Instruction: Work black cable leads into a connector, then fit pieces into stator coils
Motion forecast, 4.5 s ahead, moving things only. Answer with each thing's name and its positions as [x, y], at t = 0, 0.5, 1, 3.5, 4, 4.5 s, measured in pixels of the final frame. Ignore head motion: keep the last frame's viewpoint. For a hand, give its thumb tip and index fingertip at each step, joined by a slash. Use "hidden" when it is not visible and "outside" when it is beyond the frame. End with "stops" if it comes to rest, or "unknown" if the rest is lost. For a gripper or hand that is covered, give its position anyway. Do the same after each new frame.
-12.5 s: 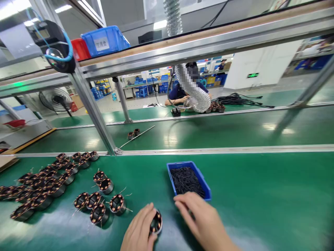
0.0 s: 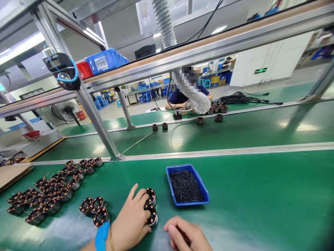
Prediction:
copper-wound stator coil: [151, 216] [136, 134] [131, 137] stops
copper-wound stator coil: [150, 197] [139, 132] [136, 134] stops
copper-wound stator coil: [101, 217] [101, 217] [101, 217] hidden hidden [159, 240]
left hand: [154, 234]/[149, 223] [135, 141]/[131, 144] [134, 164]/[134, 157] unknown

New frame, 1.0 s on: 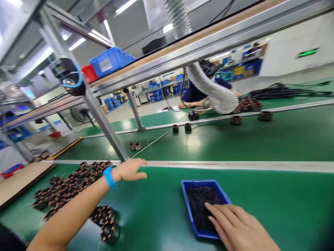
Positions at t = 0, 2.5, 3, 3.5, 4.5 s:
copper-wound stator coil: [109, 233] hidden hidden outside outside
copper-wound stator coil: [106, 215] [106, 215] [106, 215] [106, 215] [171, 241]

